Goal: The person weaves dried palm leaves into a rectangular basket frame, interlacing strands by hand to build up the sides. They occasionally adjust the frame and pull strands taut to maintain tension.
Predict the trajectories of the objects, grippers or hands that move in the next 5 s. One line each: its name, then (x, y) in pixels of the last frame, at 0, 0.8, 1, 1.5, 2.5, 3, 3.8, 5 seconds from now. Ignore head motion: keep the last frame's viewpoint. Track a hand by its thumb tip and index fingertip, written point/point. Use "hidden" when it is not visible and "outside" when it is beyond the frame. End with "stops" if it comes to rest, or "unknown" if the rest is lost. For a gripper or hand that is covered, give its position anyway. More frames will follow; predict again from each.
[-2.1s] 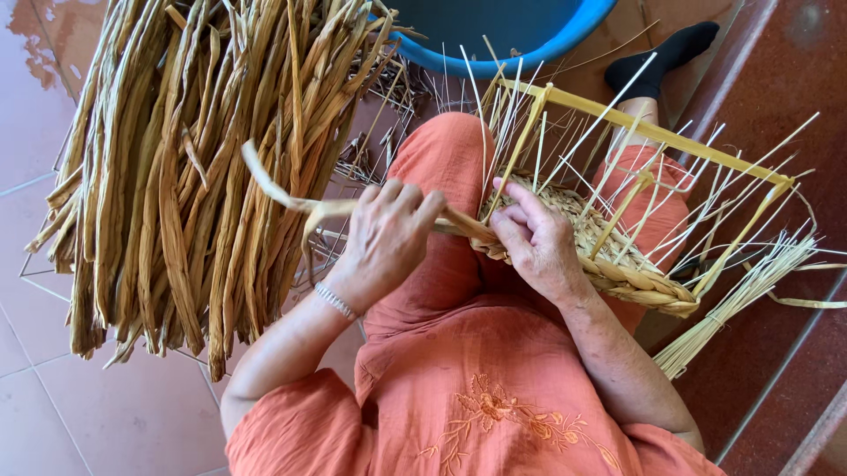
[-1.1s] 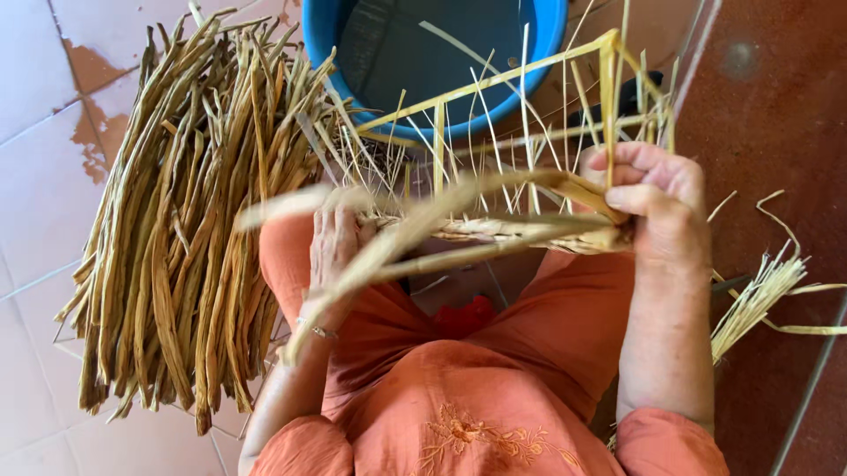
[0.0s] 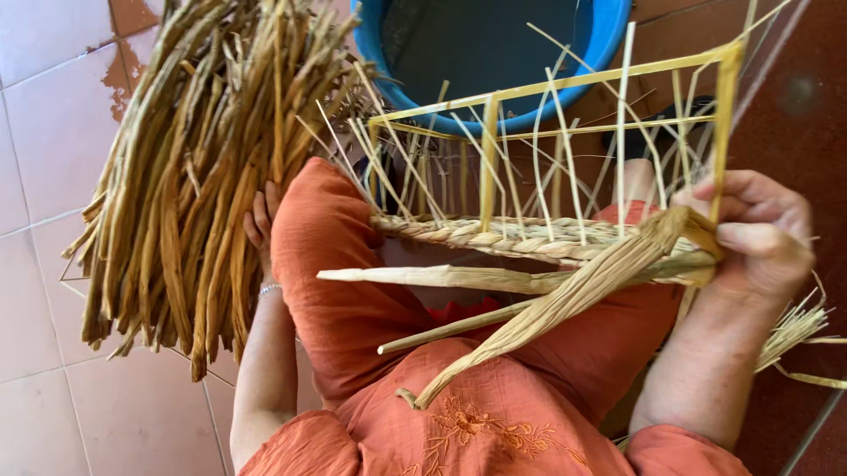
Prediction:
rectangular woven basket frame: (543, 178) (487, 177) (478, 178) (470, 160) (475, 151) (475, 151) (471, 145) (465, 149)
left hand: (305, 211)/(288, 187) (372, 219)/(351, 183) (378, 211)/(364, 186) (363, 212)/(353, 199) (548, 228)/(555, 225) (505, 212)/(510, 203) (533, 219)/(541, 204) (479, 218)/(493, 205)
right hand: (737, 233)/(708, 198) (607, 215)/(601, 202) (599, 221)/(595, 206) (579, 206)/(582, 198) (569, 205)/(577, 198) (562, 228)/(563, 212) (557, 213)/(554, 197) (541, 206)/(547, 208)

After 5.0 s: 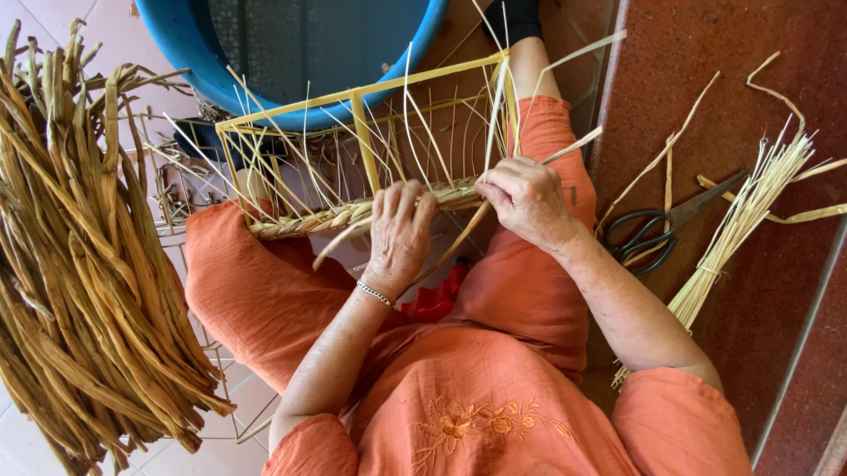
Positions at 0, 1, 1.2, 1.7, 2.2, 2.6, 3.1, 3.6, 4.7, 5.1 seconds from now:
rectangular woven basket frame: (373, 152) (386, 160) (381, 160) (385, 161) (388, 161) (392, 161) (390, 164) (395, 166) stops
left hand: (422, 217)/(430, 199) (446, 217)/(458, 202) (459, 186)/(453, 166) (458, 226)/(453, 202) (417, 221)/(407, 219) (429, 241)/(418, 217) (434, 220)/(441, 202) (448, 191)/(449, 189) (400, 223)/(394, 211) (406, 250)/(400, 251)
right hand: (480, 186)/(487, 186) (487, 198)/(482, 183) (490, 199)/(483, 184) (474, 203)/(472, 198) (477, 211)/(475, 195) (475, 182)/(486, 180) (474, 213)/(464, 198) (477, 199)/(476, 191) (461, 191)/(474, 167) (453, 198)/(445, 190)

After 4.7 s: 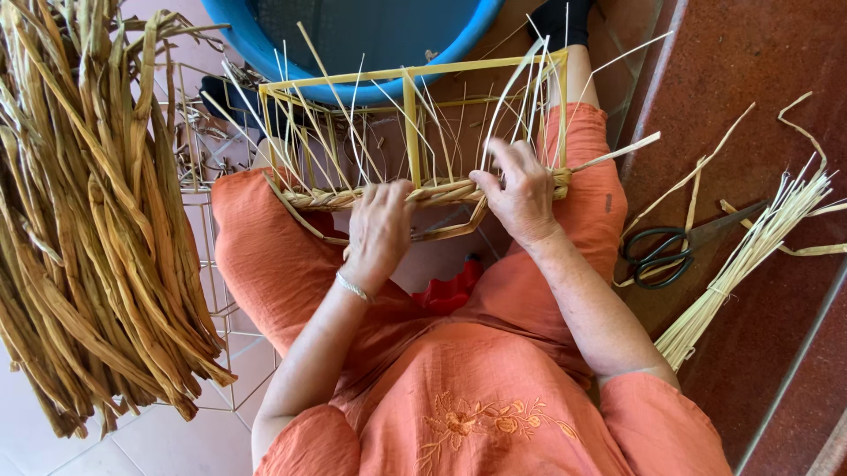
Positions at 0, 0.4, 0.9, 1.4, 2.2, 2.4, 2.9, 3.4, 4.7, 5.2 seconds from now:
rectangular woven basket frame: (417, 136) (413, 137) (420, 137) (434, 138) (436, 130) (426, 131) (416, 136) (430, 138) (474, 158) (471, 169)
left hand: (411, 202)/(406, 188) (415, 230)/(409, 229) (448, 178)/(445, 179) (456, 221)/(471, 213) (430, 224)/(419, 188) (442, 228)/(434, 195) (430, 188)/(425, 164) (459, 224)/(454, 217) (215, 224)/(202, 231) (9, 269)/(26, 266)
right hand: (476, 173)/(491, 149) (468, 180)/(460, 170) (479, 191)/(473, 178) (475, 182)/(470, 176) (474, 167)/(486, 151) (456, 161)/(451, 153) (448, 183)/(450, 176) (454, 180)/(458, 178) (499, 194)/(507, 202) (496, 205)/(504, 212)

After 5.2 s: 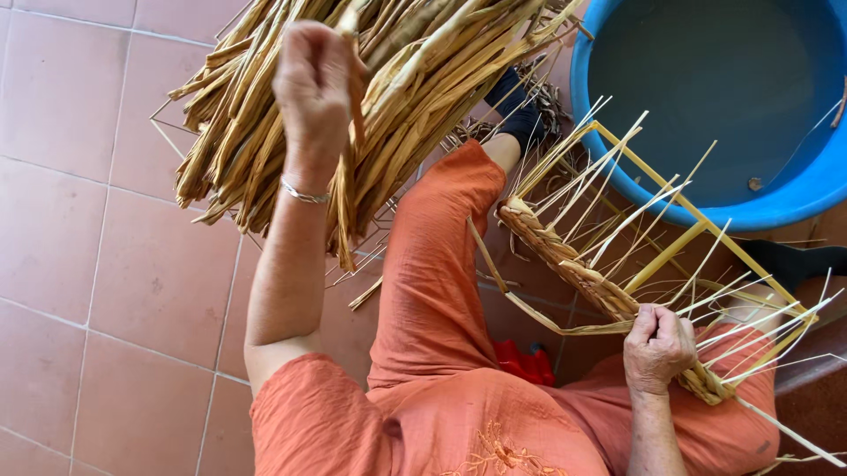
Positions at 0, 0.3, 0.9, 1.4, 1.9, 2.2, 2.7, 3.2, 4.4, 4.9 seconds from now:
rectangular woven basket frame: (648, 262) (655, 265) (663, 256) (689, 225) (676, 222) (671, 222) (666, 227) (648, 230) (656, 236) (660, 239)
long dried palm leaf strand: (355, 93) (332, 109) (358, 108) (451, 100) (484, 79) (477, 86) (480, 89) (456, 111) (472, 143) (480, 154)
left hand: (337, 37)/(342, 45) (219, 13)/(215, 12) (394, 127)/(397, 123) (624, 261)/(634, 249) (645, 276)/(653, 268) (646, 282)/(659, 269) (574, 252)/(565, 239) (629, 225)/(633, 220) (590, 256)/(576, 278) (551, 199)/(554, 205)
right hand: (646, 303)/(645, 313) (646, 306)/(647, 318) (661, 295)/(659, 302) (667, 279)/(677, 277) (656, 291)/(670, 292) (654, 267)/(669, 268) (648, 266)/(650, 257) (645, 256)/(655, 246) (638, 245)/(643, 253) (630, 244)/(642, 245)

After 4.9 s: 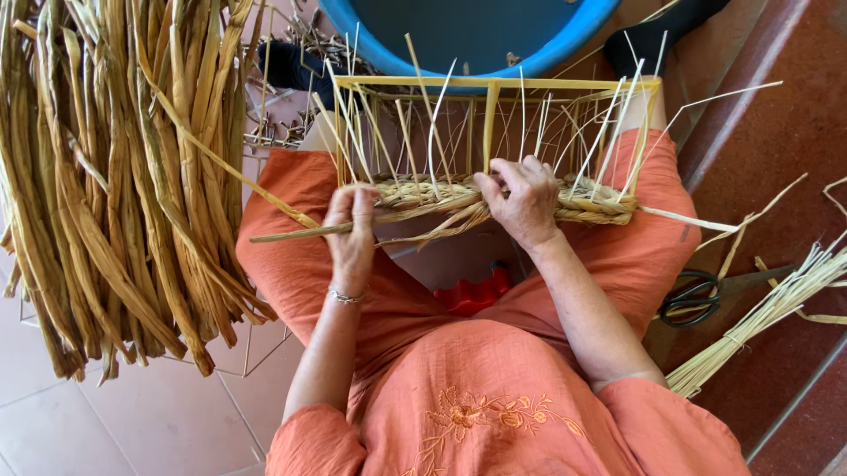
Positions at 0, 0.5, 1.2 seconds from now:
rectangular woven basket frame: (490, 156) (482, 165) (500, 174)
long dried palm leaf strand: (265, 193) (262, 215) (238, 203)
left hand: (363, 188)/(375, 188) (361, 219)/(357, 203) (342, 249)/(348, 226)
right hand: (476, 174)/(489, 167) (589, 201)/(646, 176) (641, 220)/(674, 195)

